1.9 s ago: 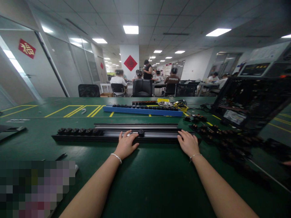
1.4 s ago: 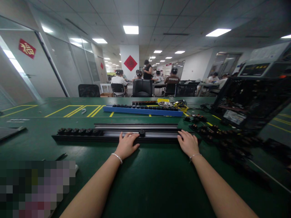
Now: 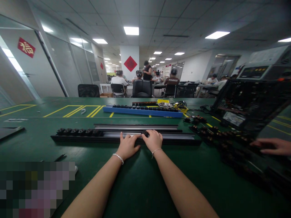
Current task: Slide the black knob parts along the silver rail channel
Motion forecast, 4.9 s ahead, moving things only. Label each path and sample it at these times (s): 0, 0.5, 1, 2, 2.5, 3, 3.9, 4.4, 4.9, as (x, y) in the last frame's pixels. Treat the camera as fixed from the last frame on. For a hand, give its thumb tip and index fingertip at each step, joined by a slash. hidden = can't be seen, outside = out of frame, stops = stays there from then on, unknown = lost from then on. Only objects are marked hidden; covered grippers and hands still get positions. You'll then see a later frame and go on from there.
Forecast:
black knob part: (145, 134) (147, 134) (148, 134) (152, 134) (153, 134) (154, 134) (156, 134) (158, 135) (160, 135)
right hand: (143, 134)/(145, 132) (145, 134)/(146, 133) (147, 135)/(148, 135) (150, 135)/(152, 135) (152, 135)/(153, 135) (152, 135)/(154, 134) (155, 135)/(156, 133) (157, 135)/(158, 133) (159, 135)/(160, 133)

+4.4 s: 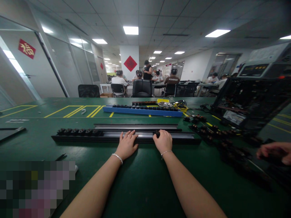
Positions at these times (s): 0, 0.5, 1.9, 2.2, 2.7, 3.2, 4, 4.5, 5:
black knob part: (158, 134) (160, 134) (165, 134) (165, 134) (166, 134) (169, 134) (172, 134) (173, 134) (175, 134)
right hand: (156, 134)/(158, 133) (158, 134)/(160, 133) (163, 135)/(163, 134) (162, 135)/(164, 133) (164, 135)/(165, 133) (167, 135)/(167, 133) (170, 135)/(170, 135) (171, 135)/(172, 135) (173, 135)/(174, 133)

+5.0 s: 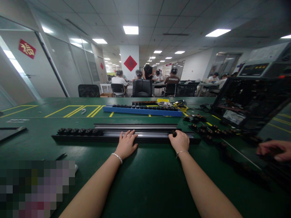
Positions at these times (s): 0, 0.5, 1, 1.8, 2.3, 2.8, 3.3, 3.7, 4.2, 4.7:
black knob part: (175, 134) (177, 134) (178, 134) (180, 134) (183, 134) (184, 134) (186, 134) (187, 134) (190, 135) (191, 134)
right hand: (172, 134)/(174, 133) (174, 134)/(175, 135) (176, 135)/(177, 134) (177, 135)/(179, 134) (180, 135)/(181, 134) (182, 135)/(183, 134) (181, 135)/(184, 134) (184, 135)/(186, 133) (186, 135)/(189, 132) (187, 135)/(191, 133)

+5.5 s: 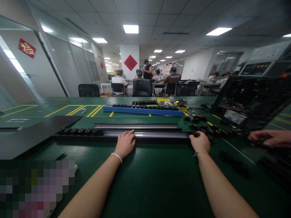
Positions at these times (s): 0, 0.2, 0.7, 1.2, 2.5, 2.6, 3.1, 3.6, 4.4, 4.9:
black knob part: (196, 134) (197, 135) (200, 135) (200, 135) (209, 137) (210, 137) (209, 138) (213, 136) hidden hidden

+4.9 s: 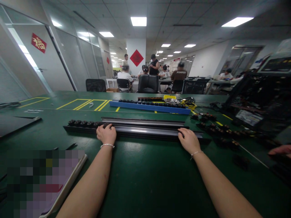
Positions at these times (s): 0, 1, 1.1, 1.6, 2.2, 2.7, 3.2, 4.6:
black knob part: (108, 127) (110, 126) (110, 126) (112, 126) (115, 126) (117, 126) (117, 126) (125, 127)
left hand: (111, 127)/(111, 125) (113, 127)/(111, 123) (112, 127)/(108, 122) (114, 126)/(109, 124) (117, 127)/(113, 124) (119, 127)/(115, 124) (119, 127)/(116, 124) (127, 128)/(123, 125)

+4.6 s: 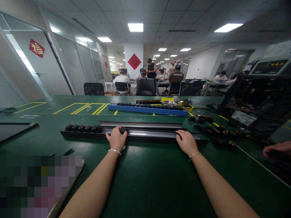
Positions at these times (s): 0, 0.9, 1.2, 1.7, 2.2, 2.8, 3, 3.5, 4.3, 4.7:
black knob part: (123, 130) (126, 130) (127, 131) (128, 130) (129, 130) (131, 130) (131, 131) (132, 130) (135, 131) (136, 131)
left hand: (125, 131)/(122, 128) (128, 132)/(125, 129) (128, 132)/(126, 129) (129, 132)/(127, 129) (131, 132)/(128, 130) (131, 132)/(129, 130) (131, 132)/(130, 130) (132, 133)/(131, 129) (133, 133)/(132, 131) (133, 133)/(133, 132)

